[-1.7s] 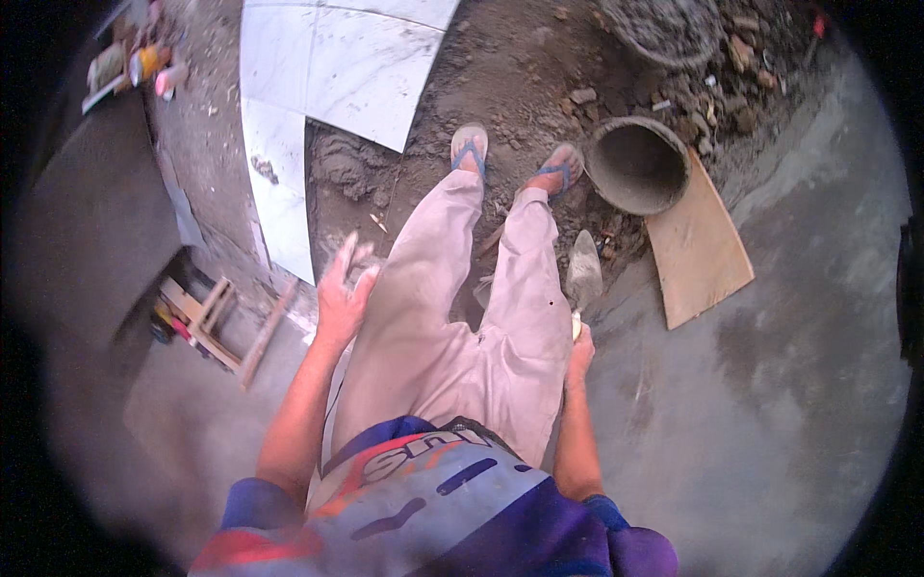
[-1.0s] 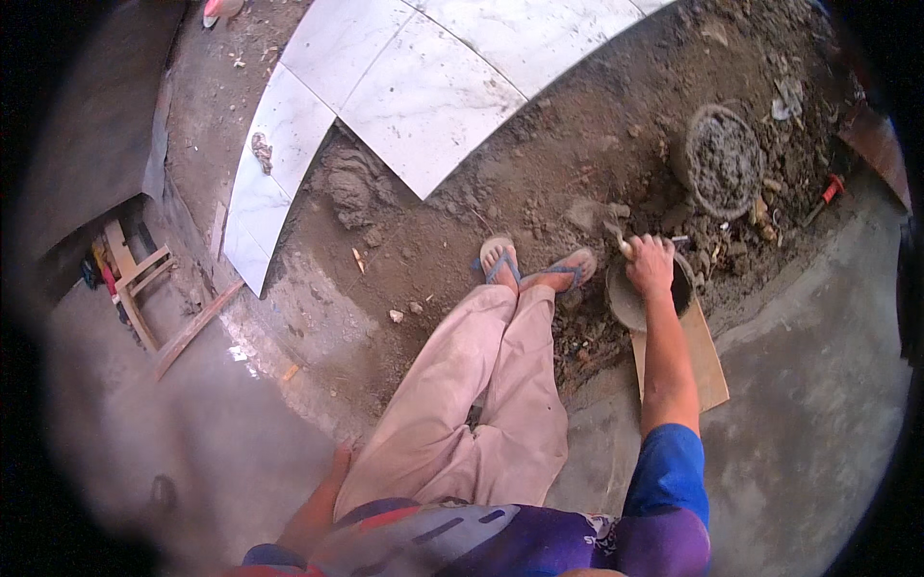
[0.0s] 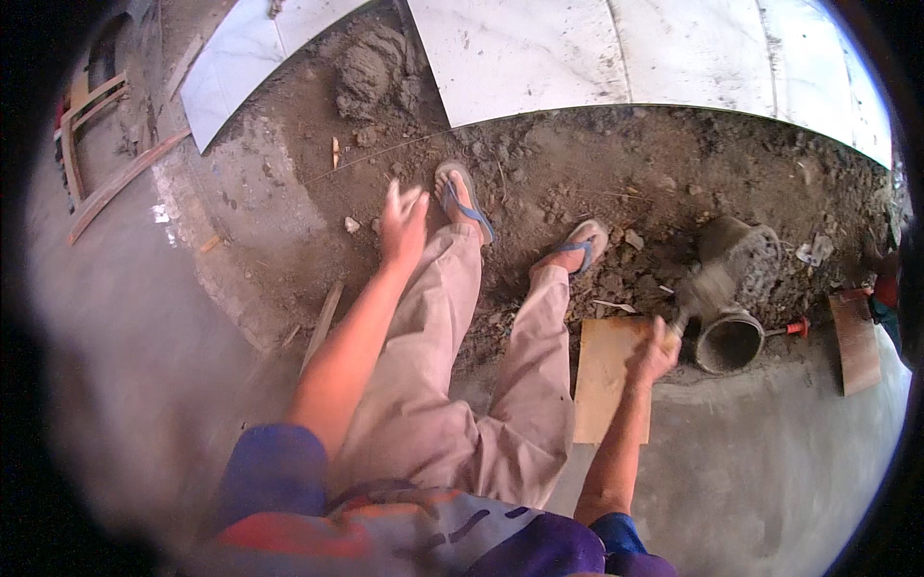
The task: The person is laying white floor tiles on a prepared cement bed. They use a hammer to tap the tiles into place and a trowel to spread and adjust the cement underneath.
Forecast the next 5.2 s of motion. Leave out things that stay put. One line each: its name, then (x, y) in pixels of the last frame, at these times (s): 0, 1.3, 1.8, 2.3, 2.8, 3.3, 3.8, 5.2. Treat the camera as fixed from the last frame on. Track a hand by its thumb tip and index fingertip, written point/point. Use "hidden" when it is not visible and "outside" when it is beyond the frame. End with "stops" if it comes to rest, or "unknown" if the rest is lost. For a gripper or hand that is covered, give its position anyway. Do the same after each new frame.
wooden-handled trowel: (693, 303) (608, 200) (666, 228) stops
pale cement-coated bucket: hidden hidden (401, 312) (423, 315) (408, 322) (408, 322) (408, 322) hidden
wooden-handled claw hammer: (444, 260) (444, 260) (444, 260) (444, 260) (438, 264) (441, 263) (601, 161) (665, 180)
left hand: (421, 196)/(395, 181) (420, 179)/(390, 157) (374, 442)/(366, 434) (443, 360)/(429, 344) (446, 255)/(448, 268) (460, 253)/(442, 239) (629, 148)/(606, 152) (633, 26)/outside
right hand: (662, 320)/(661, 330) (585, 236)/(589, 242) (639, 341)/(643, 345) (616, 408)/(623, 408) (598, 393)/(594, 393) (588, 341)/(606, 319) (618, 214)/(624, 205) (675, 201)/(675, 208)

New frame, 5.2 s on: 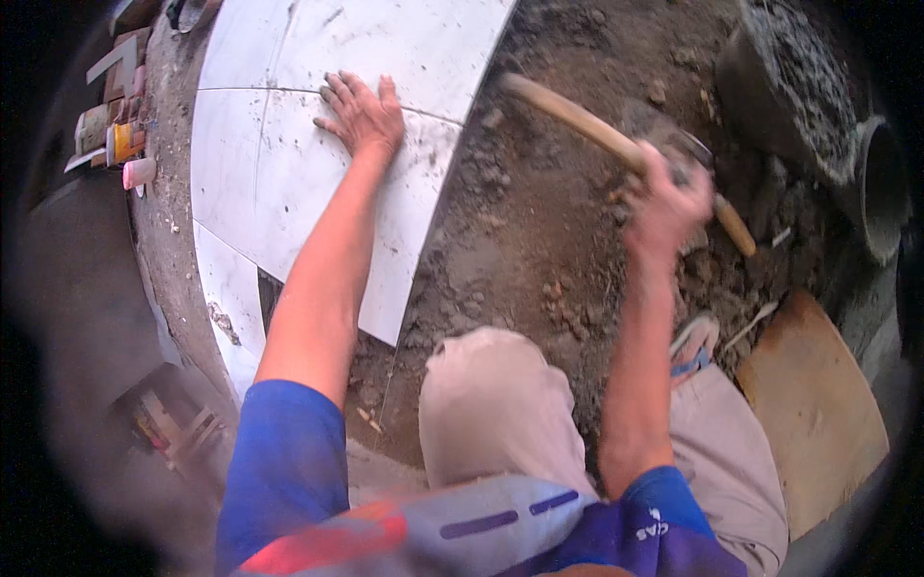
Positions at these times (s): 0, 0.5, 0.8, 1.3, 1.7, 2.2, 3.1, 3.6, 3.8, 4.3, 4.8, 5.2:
wooden-handled trowel: (715, 205) (715, 205) (715, 205) (715, 205) (715, 205) (715, 205) (671, 182) (662, 207) (662, 207) (673, 221) (684, 234) (719, 224)
wooden-handled claw hammer: (614, 141) (627, 148) (592, 138) (636, 140) (581, 209) (570, 226) stops
right hand: (655, 147)/(669, 153) (661, 153)/(675, 165) (634, 136)/(647, 146) (665, 150)/(679, 158) (619, 225)/(630, 234) (686, 248)/(696, 231) (683, 228)/(696, 201) (650, 94)/(659, 85) (554, 94)/(560, 89) (496, 93)/(501, 88) (697, 269)/(722, 259) (649, 267)/(685, 248)

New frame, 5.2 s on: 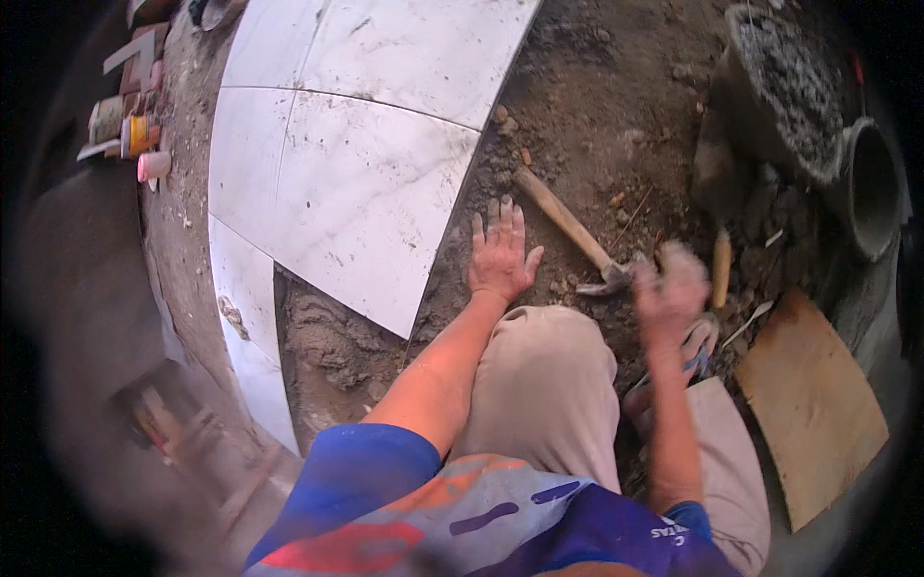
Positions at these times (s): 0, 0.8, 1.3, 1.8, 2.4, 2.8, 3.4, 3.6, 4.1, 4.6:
wooden-handled claw hammer: (569, 226) (592, 228) (617, 182) (596, 151) (638, 143) (627, 125) (620, 134) (591, 139) (580, 183) (379, 109)
right hand: (645, 266)/(678, 249) (635, 268)/(679, 234) (667, 206)/(673, 198) (654, 150)/(663, 155) (688, 162)/(682, 162) (667, 136)/(667, 139) (646, 99)/(660, 89) (605, 96)/(624, 76) (592, 175)/(614, 157) (330, 120)/(327, 87)

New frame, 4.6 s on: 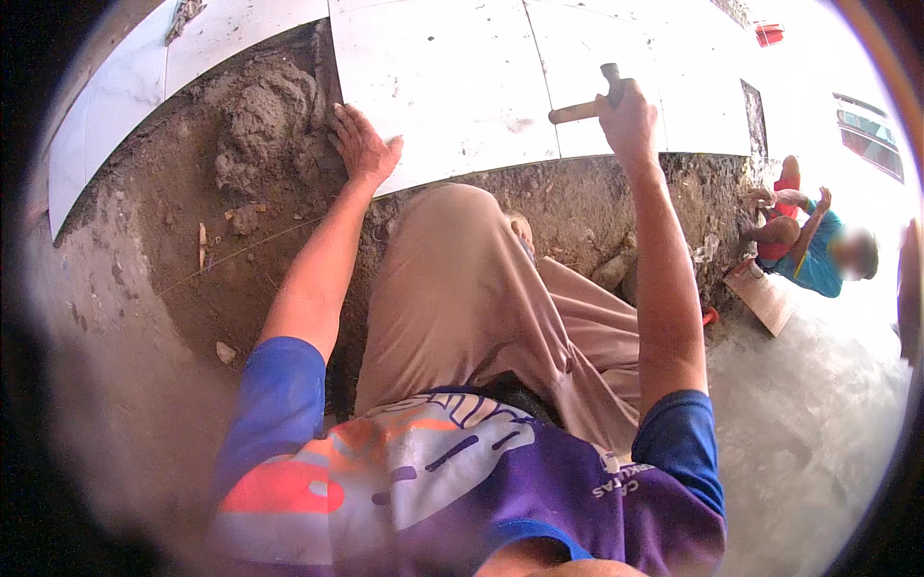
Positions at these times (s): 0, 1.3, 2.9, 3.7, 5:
wooden-handled claw hammer: (586, 110) (414, 5) (622, 172) (562, 123) (439, 141)
left hand: (397, 133)/(347, 103) (424, 140)/(389, 95) (420, 137)/(386, 88) (422, 148)/(386, 91) (361, 156)/(311, 119)
right hand: (597, 95)/(612, 88) outside (639, 159)/(652, 158) (589, 111)/(593, 98) (447, 117)/(452, 103)

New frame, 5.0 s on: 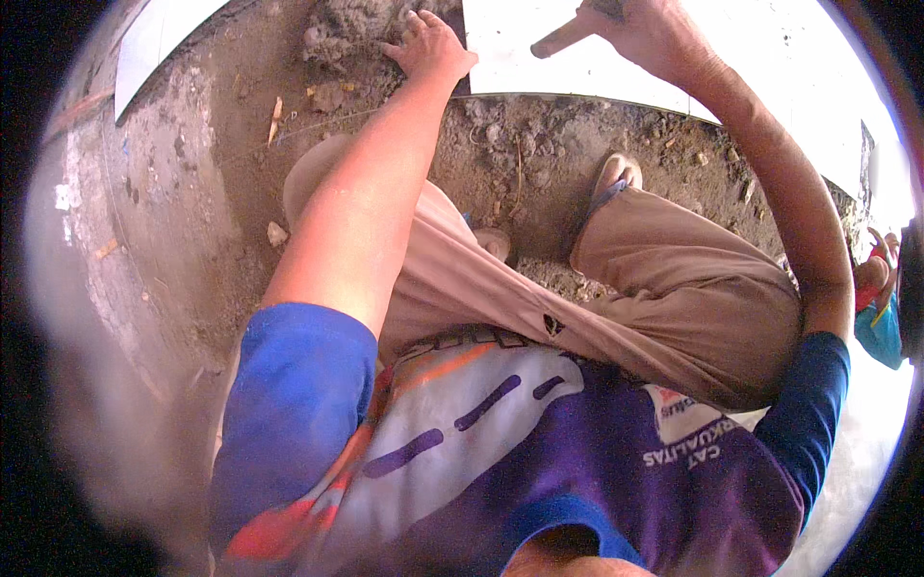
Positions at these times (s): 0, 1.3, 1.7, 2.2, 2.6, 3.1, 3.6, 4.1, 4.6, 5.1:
wooden-handled claw hammer: (573, 30) (767, 98) (664, 215) (662, 195) (758, 130) outside outside outside outside outside
left hand: (470, 51)/(418, 4) (566, 48)/outside (589, 40)/outside (586, 40)/outside (587, 32)/outside (593, 39)/outside outside outside outside (245, 341)/(199, 316)
right hand: (588, 7)/outside (802, 102)/(809, 103) (685, 250)/(673, 251) (690, 234)/(678, 237) (795, 146)/(796, 146) outside outside outside outside outside

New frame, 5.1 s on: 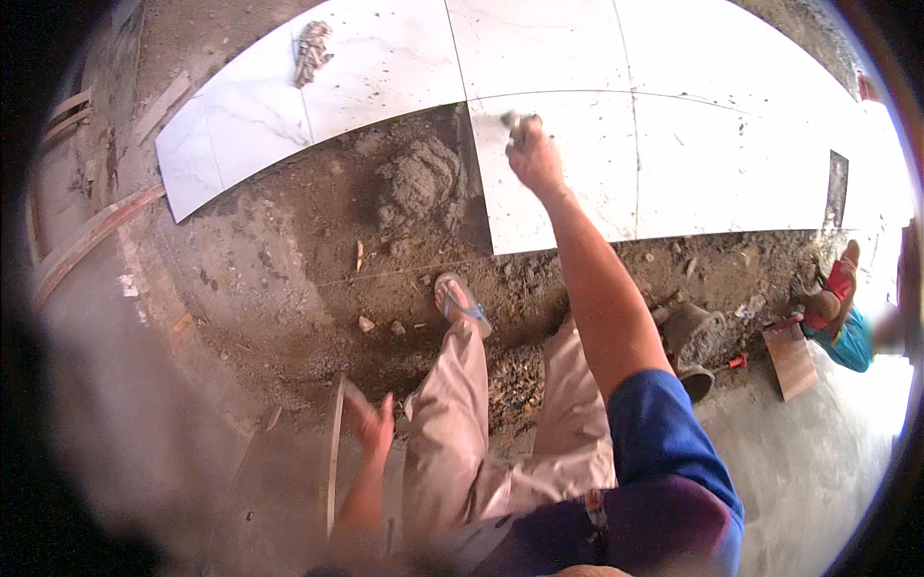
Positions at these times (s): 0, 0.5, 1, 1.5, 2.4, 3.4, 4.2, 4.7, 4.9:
wooden-handled claw hammer: (515, 127) (656, 450) (596, 391) (598, 460) (475, 471) (376, 388) (472, 134) (472, 120) (478, 122)
left hand: (386, 405)/(349, 395) (390, 488)/(378, 481) (351, 456)/(342, 445) (369, 437)/(358, 425) (256, 408)/(250, 396) (171, 221)/(156, 186) (249, 292)/(233, 253) stops
right hand: (508, 145)/(505, 125) (637, 455)/(644, 451) (583, 405)/(592, 399) (579, 470)/(587, 464) (474, 478)/(481, 471) (395, 419)/(391, 423) (474, 144)/(485, 153) (475, 126)/(483, 133) (485, 130)/(494, 135)

